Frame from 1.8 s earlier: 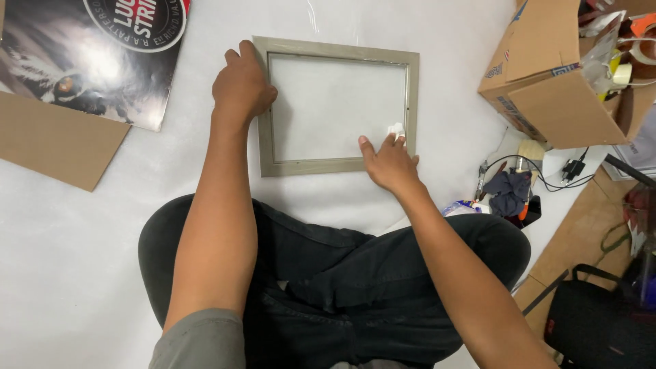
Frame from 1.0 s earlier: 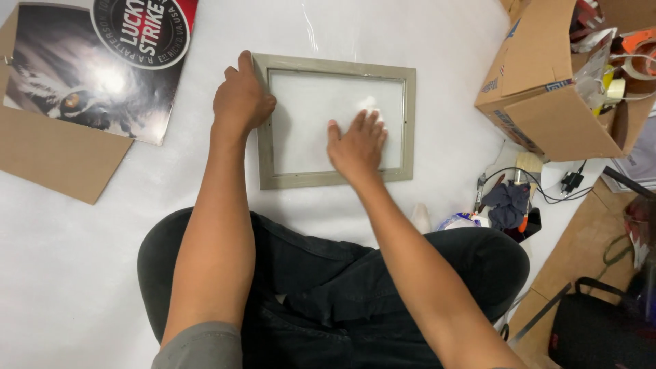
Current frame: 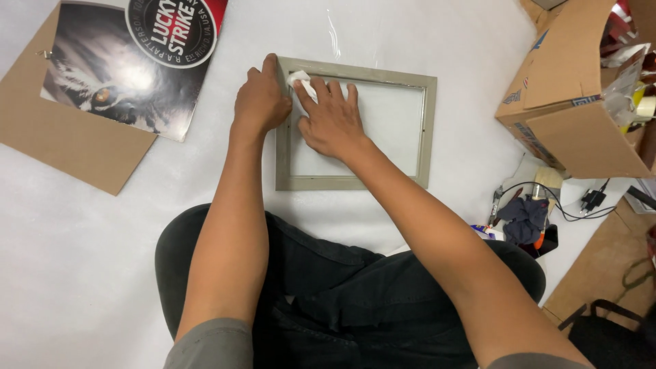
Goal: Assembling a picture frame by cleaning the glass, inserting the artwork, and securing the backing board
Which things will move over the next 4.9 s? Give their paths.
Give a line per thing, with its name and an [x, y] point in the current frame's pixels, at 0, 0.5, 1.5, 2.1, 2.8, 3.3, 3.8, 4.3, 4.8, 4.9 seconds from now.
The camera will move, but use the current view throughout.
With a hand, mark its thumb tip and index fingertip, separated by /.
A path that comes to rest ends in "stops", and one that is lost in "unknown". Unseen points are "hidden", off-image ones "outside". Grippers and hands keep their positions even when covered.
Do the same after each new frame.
white tissue: [302, 85] [321, 128] [337, 87] [347, 142] [363, 164] [378, 103] [381, 150] [377, 131] [406, 138] [404, 119]
left hand: [279, 100]/[271, 57] [279, 103]/[273, 57] [290, 102]/[273, 52] [288, 101]/[272, 51] [286, 98]/[272, 50] [291, 97]/[274, 48] [317, 93]/[300, 47] [386, 176]/[361, 131] [400, 167]/[382, 133] [401, 142]/[383, 116]
right hand: [305, 117]/[301, 83] [298, 167]/[306, 132] [313, 115]/[324, 84] [321, 172]/[334, 140] [350, 193]/[353, 165] [357, 128]/[362, 99] [419, 142]/[409, 121] [466, 104]/[468, 84] [492, 92]/[500, 70] [495, 93]/[506, 71]

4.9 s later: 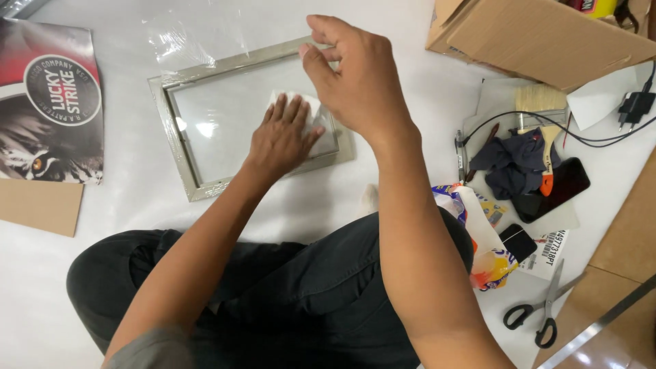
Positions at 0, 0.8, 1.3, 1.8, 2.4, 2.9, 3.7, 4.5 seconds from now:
white tissue: [294, 107] [304, 124] [295, 64] [310, 104] [308, 129] [294, 74] [299, 145] [285, 129]
left hand: [321, 128]/[302, 103] [308, 134]/[310, 123] [297, 73]/[302, 59] [314, 113]/[309, 121] [339, 154]/[310, 136] [303, 98]/[284, 75] [323, 170]/[293, 138] [309, 153]/[282, 121]
right hand: [305, 55]/[310, 19] [324, 36]/[329, 7] [327, 33]/[327, 2] [341, 29]/[338, 38] [346, 38]/[335, 16] [348, 40]/[328, 8] [346, 43]/[334, 20] [321, 46]/[313, 26]

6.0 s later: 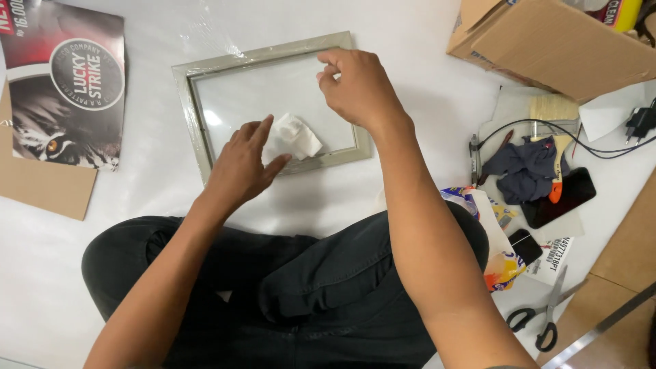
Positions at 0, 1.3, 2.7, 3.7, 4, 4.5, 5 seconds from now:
white tissue: [295, 137] [280, 92] [326, 110] [258, 154] [239, 116] [236, 100] [324, 73]
left hand: [289, 159]/[269, 118] [272, 90]/[274, 77] [169, 101]/[148, 86] [224, 122]/[214, 119] [232, 121]/[221, 118] stops
right hand: [325, 77]/[324, 60] [286, 100]/[282, 104] [329, 122]/[332, 121] [260, 167]/[258, 158] [242, 147]/[247, 121] [245, 133]/[246, 103] [307, 89]/[333, 74]

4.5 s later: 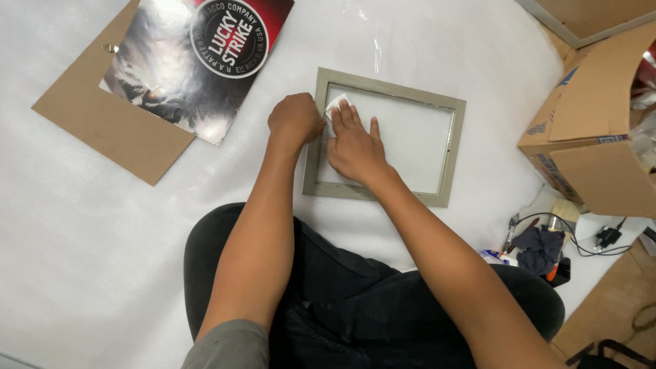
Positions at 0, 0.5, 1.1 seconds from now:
white tissue: [337, 107] [420, 115] [391, 122]
right hand: [336, 140]/[337, 112] [404, 124]/[417, 117] [361, 137]/[384, 130]

